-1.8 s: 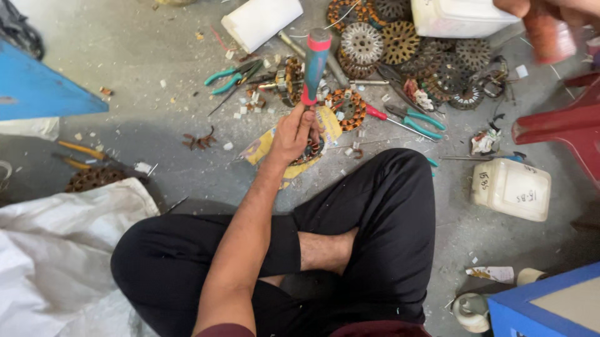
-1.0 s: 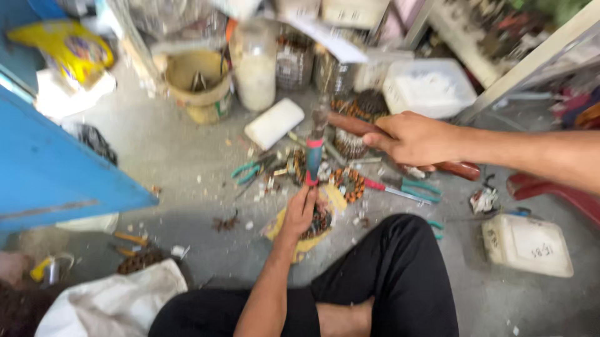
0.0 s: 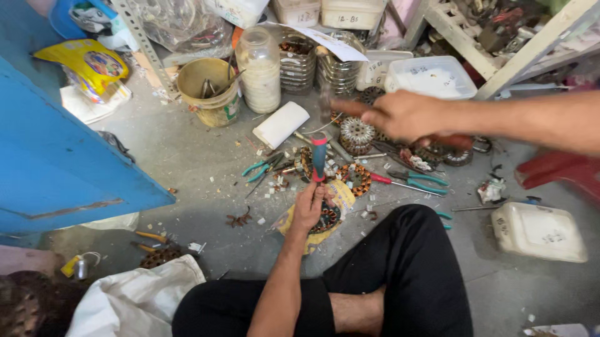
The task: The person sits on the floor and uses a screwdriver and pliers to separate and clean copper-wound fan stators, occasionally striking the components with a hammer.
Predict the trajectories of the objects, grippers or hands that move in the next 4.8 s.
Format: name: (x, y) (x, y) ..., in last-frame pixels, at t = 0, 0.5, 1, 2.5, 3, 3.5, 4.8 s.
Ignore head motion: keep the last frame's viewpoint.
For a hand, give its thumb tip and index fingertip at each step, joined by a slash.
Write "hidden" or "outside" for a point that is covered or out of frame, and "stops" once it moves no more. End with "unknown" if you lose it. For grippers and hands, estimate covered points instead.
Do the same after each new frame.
wooden-handled hammer: (380, 116) (386, 66) (392, 97) (348, 139) (426, 142) (396, 145) (366, 147)
teal and red handled chisel: (318, 165) (320, 165) (316, 167) (328, 172) (391, 149) (359, 164) (341, 167)
left hand: (320, 186)/(325, 186) (320, 187)/(325, 185) (318, 191)/(321, 183) (316, 205)/(320, 202) (325, 204)/(321, 205) (308, 207)/(309, 209) (315, 205)/(316, 198)
right hand: (356, 101)/(376, 107) (361, 75)/(372, 85) (381, 90)/(392, 113) (328, 160)/(339, 143) (405, 140)/(422, 128) (369, 156)/(388, 137) (339, 169)/(352, 151)

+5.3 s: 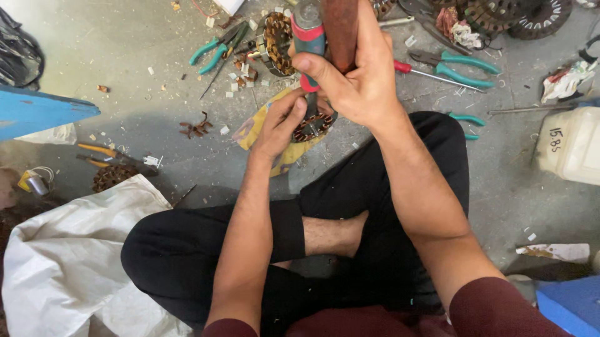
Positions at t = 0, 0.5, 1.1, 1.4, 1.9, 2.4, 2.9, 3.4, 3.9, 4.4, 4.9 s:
wooden-handled hammer: (341, 33) (321, 28) outside outside outside outside outside outside outside (337, 28) (275, 28)
teal and red handled chisel: (308, 58) (294, 53) (318, 36) (316, 38) (321, 43) (318, 38) (311, 47) (323, 55) (314, 53) (300, 63) (253, 28)
left hand: (305, 102)/(317, 95) (310, 97)/(314, 95) (316, 89)/(322, 87) (316, 91)/(323, 94) (314, 95)/(320, 87) (316, 91)/(324, 94) (316, 95)/(323, 97) (319, 101)/(325, 98) (315, 102)/(323, 108) (305, 115)/(312, 100) (286, 106)/(294, 95)
right hand: (296, 56)/(326, 1) (288, 63)/outside outside outside outside outside outside outside outside (299, 48)/(323, 31) (239, 12)/(254, 23)

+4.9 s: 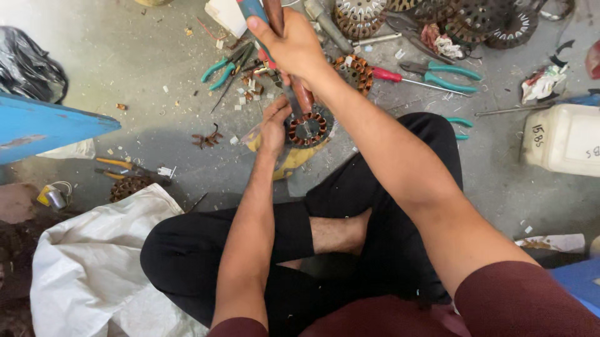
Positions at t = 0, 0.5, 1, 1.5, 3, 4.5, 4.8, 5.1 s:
wooden-handled hammer: (281, 33) (284, 35) (334, 17) (396, 50) (381, 42) outside outside outside
teal and red handled chisel: (262, 33) (267, 38) (292, 7) (377, 35) (352, 47) (308, 26) (315, 29) (315, 36)
small copper-wound stator: (307, 125) (305, 125) (315, 118) (311, 113) (321, 111) (314, 122) stops
left hand: (290, 108)/(297, 98) (284, 105)/(286, 98) (300, 107)/(312, 102) (288, 92)/(299, 85) (312, 102)/(313, 101) (315, 77)/(319, 87) (316, 79)/(319, 85) (317, 84)/(321, 89)
right hand: (251, 19)/(262, 30) (252, 12)/(266, 25) outside/(332, 3) (400, 20)/(392, 23) (365, 39)/(366, 29) outside outside outside

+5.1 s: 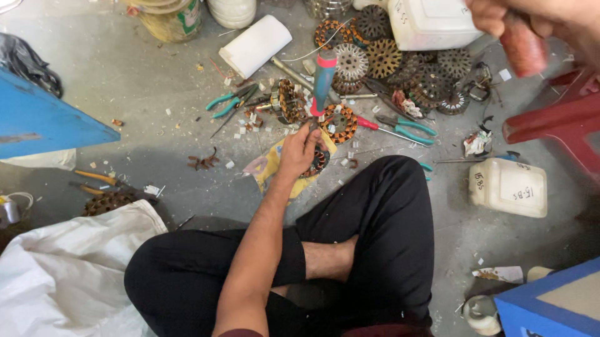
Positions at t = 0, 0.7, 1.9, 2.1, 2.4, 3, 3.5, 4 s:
wooden-handled hammer: (520, 37) (469, 47) (407, 63) (467, 53) (460, 58) (337, 95) (345, 114) (412, 107)
teal and red handled chisel: (322, 92) (323, 92) (330, 101) (325, 101) (323, 105) (312, 111) (315, 126) (391, 100)
left hand: (320, 130)/(321, 135) (321, 132)/(323, 138) (325, 139)/(326, 145) (326, 139)/(326, 144) (325, 141)/(326, 144) (303, 152)/(308, 141) (301, 149)/(302, 143) (316, 157)/(309, 152)
right hand: (445, 7)/(449, 26) (437, 27)/(450, 52) (412, 38)/(430, 58) (427, 13)/(436, 44) (435, 8)/(428, 43) (310, 118)/(328, 105) (320, 130)/(338, 122) (396, 89)/(408, 95)

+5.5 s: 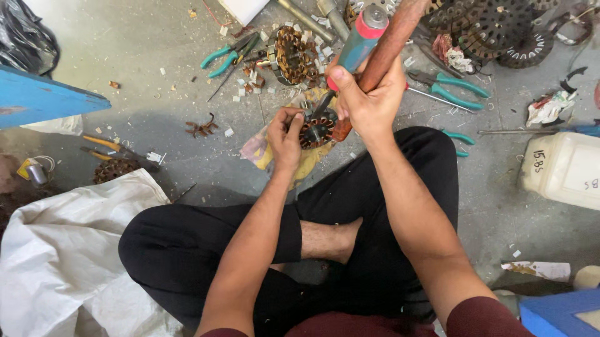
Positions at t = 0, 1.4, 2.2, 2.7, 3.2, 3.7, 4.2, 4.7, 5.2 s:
wooden-handled hammer: (389, 49) (347, 41) outside outside outside outside outside (482, 6) outside
teal and red handled chisel: (351, 61) (321, 41) (350, 43) (363, 44) (362, 43) (352, 50) (356, 51) (362, 54) (347, 62)
small copper-wound stator: (316, 128) (327, 143) stops
left hand: (299, 115)/(301, 113) (329, 104)/(330, 106) (338, 102)/(336, 105) (341, 104)/(341, 106) (346, 103)/(345, 105) (344, 108)/(346, 107) (346, 109)/(348, 110) (347, 111)/(347, 114) (342, 117)/(345, 120)
right hand: (338, 67)/(364, 57) (312, 50)/(331, 31) outside outside outside outside outside outside/(509, 4) outside

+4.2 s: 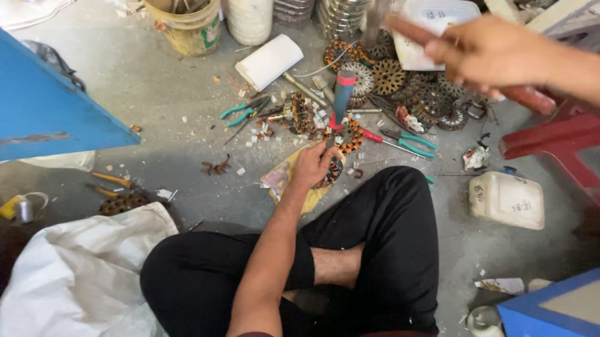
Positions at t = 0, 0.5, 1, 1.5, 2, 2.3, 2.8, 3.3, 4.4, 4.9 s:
wooden-handled hammer: (445, 51) (425, 78) (472, 64) (349, 98) (381, 117) (426, 101) (442, 112) (397, 106) (365, 112) (355, 108)
teal and red handled chisel: (340, 108) (345, 110) (334, 115) (330, 116) (354, 131) (396, 99) (405, 110) (366, 117) (330, 132) (327, 127)
small copper-wound stator: (328, 171) (328, 171) (328, 171) (325, 175) (324, 170) (330, 171) (315, 159) (322, 163) (298, 178) (305, 177)
left hand: (334, 148)/(334, 150) (336, 150)/(334, 153) (331, 154)/(332, 158) (316, 165)/(323, 151) (310, 161)/(315, 157) (316, 162)/(316, 158) (286, 150)/(290, 150) (309, 154)/(308, 154) (279, 163)/(280, 163) (288, 165)/(296, 157)
right hand: (441, 47)/(448, 59) (416, 56)/(438, 79) (464, 5)/(455, 41) (323, 110)/(342, 95) (346, 132)/(368, 113) (392, 102)/(415, 86) (415, 104)/(436, 94) (366, 111)/(387, 98) (327, 130)/(352, 108) (320, 128)/(341, 108)

